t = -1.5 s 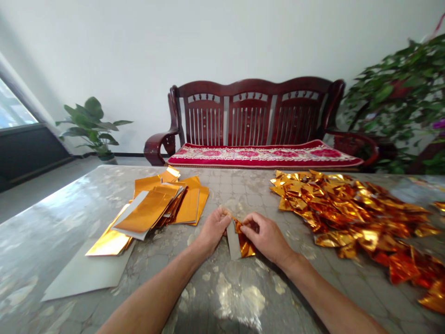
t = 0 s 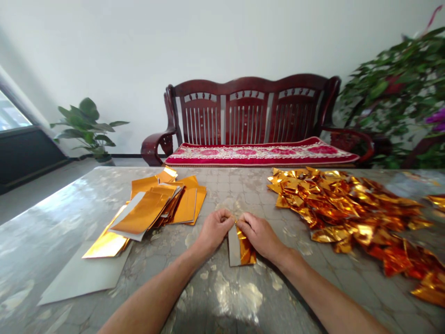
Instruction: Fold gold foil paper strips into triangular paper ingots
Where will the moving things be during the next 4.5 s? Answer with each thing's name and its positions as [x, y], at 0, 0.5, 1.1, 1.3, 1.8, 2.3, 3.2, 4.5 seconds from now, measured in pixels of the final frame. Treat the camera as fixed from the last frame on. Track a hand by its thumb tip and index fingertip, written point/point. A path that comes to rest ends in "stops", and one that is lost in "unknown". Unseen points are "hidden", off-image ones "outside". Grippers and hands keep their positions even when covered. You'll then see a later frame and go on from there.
gold foil paper piece: [241, 246] [235, 240] [234, 244] [235, 244] [234, 236] [232, 232] [240, 215] [238, 224]
left hand: [237, 220]/[232, 225] [233, 216]/[229, 220] [238, 221]/[233, 218] [240, 223]/[232, 212] [239, 225]/[233, 210] [238, 225]/[231, 208] [239, 225]/[236, 202] [234, 226]/[226, 208]
right hand: [238, 221]/[242, 229] [238, 227]/[242, 235] [236, 223]/[242, 235] [236, 224]/[240, 233] [239, 222]/[238, 224] [238, 227]/[235, 219] [245, 212]/[248, 215] [246, 222]/[248, 222]

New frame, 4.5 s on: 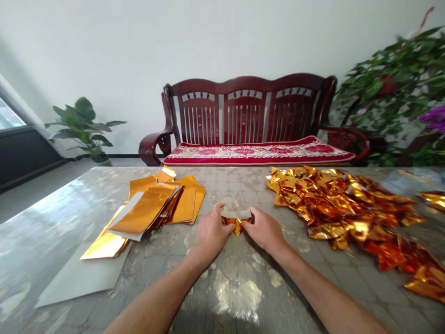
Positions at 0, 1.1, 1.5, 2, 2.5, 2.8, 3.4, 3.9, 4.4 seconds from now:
left hand: [233, 225]/[225, 207] [242, 250]/[245, 230] [234, 229]/[235, 233] [229, 224]/[229, 212] [227, 221]/[227, 224] [228, 222]/[227, 226] [228, 228]/[228, 230] [226, 224]/[224, 228] [224, 235]/[227, 232]
right hand: [244, 220]/[247, 221] [246, 220]/[246, 217] [246, 219]/[245, 220] [246, 219]/[240, 221] [244, 219]/[240, 221] [245, 222]/[240, 223] [254, 223]/[244, 228] [247, 220]/[243, 223] [246, 227]/[238, 223]

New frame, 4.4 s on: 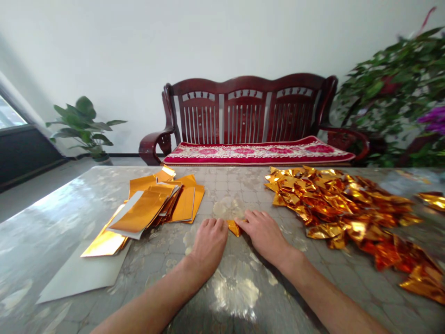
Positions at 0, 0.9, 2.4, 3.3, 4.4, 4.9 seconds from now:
gold foil paper piece: [234, 226] [237, 231] [238, 216] [239, 233] [236, 222] [232, 214]
left hand: [223, 233]/[226, 231] [229, 228]/[224, 221] [234, 222]/[233, 228] [241, 217]/[235, 221] [231, 213]/[228, 218] [225, 207]/[220, 212]
right hand: [244, 226]/[236, 222] [248, 222]/[251, 225] [243, 211]/[243, 220] [239, 220]/[243, 231] [239, 218]/[236, 220] [243, 214]/[243, 207]

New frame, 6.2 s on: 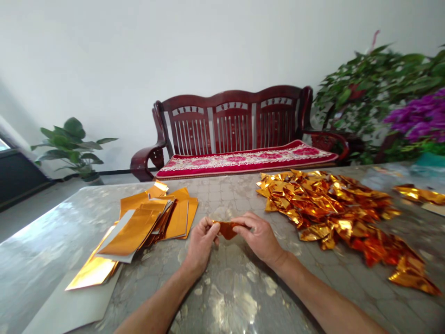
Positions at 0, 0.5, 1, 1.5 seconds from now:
left hand: [221, 222]/[217, 229] [220, 221]/[215, 230] [214, 216]/[209, 226] [214, 218]/[211, 226]
right hand: [235, 226]/[229, 223] [234, 226]/[233, 231] [242, 214]/[237, 213] [236, 221]/[232, 217]

